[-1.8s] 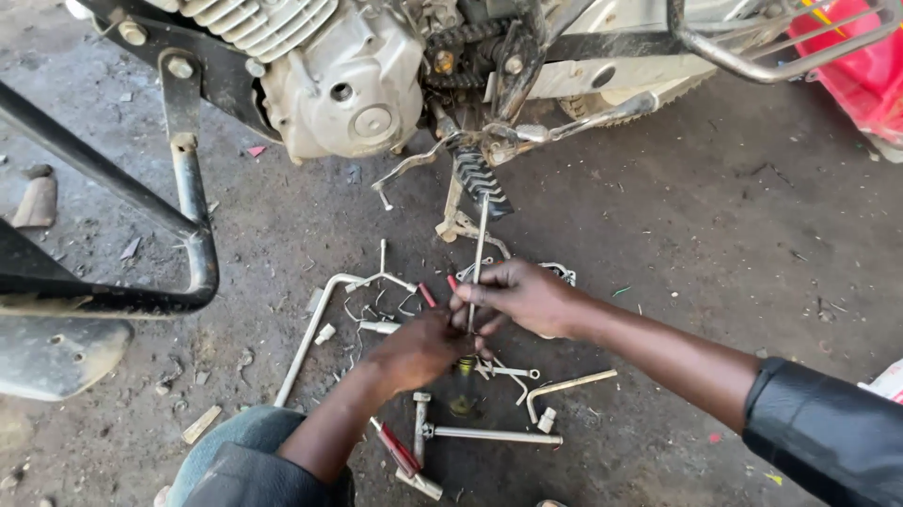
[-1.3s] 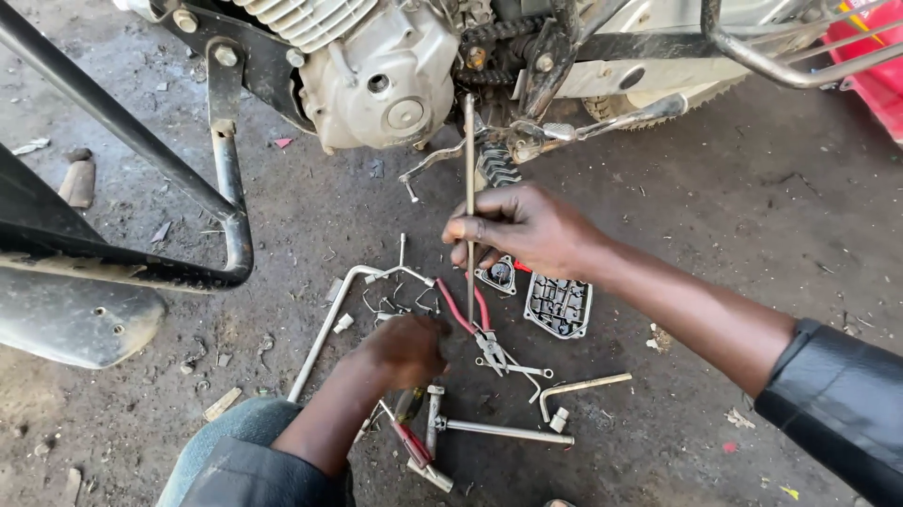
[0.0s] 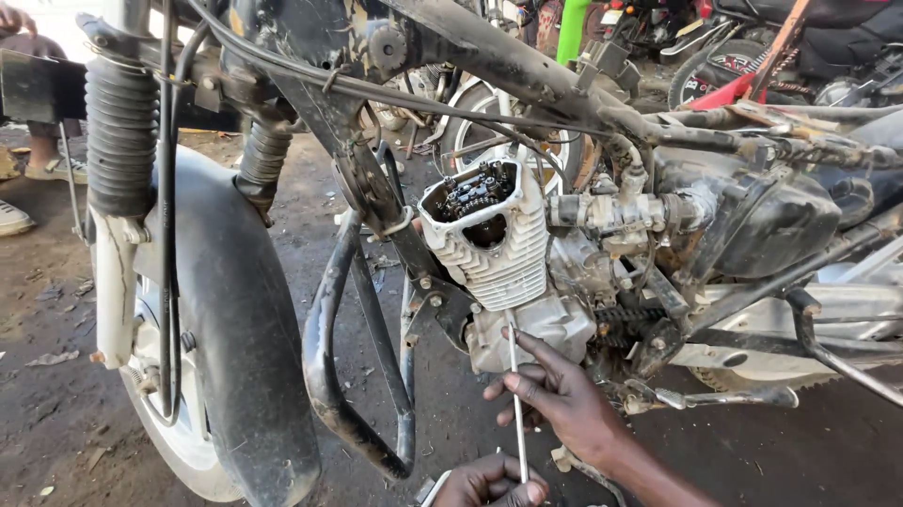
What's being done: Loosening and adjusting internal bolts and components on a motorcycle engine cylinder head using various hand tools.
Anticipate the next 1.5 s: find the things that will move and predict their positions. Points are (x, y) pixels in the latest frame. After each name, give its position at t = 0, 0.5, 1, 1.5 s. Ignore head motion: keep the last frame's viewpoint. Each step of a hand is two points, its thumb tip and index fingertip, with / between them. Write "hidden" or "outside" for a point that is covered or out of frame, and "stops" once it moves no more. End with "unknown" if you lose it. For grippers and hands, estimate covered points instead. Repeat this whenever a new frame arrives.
long steel screwdriver shaft: (516, 401) (497, 366) (481, 330) (474, 319)
left hand: (542, 485)/(548, 487) (503, 378)/(523, 382) (487, 325)/(509, 332) (474, 300)/(495, 312)
right hand: (511, 383)/(516, 330) (487, 331)/(484, 296) (474, 293)/(464, 276) (480, 293)/(472, 292)

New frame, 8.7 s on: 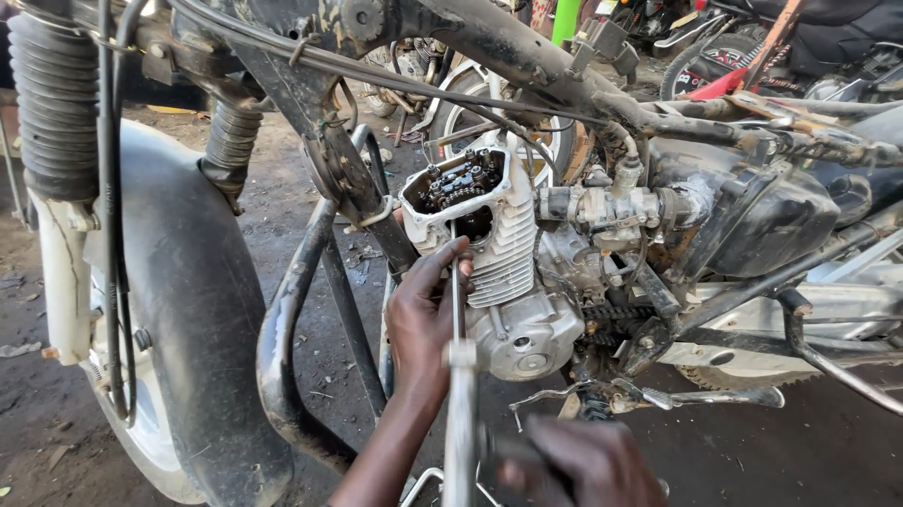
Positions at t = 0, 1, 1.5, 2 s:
steel T-shaped socket wrench: (464, 437) (470, 460) (480, 480) (490, 447)
left hand: (468, 271)/(458, 240) (452, 264)/(477, 266) (444, 263)/(462, 264) (448, 259)/(464, 263)
right hand: (515, 460)/(541, 493) (501, 468)/outside (533, 488)/(548, 491) (533, 461)/(535, 490)

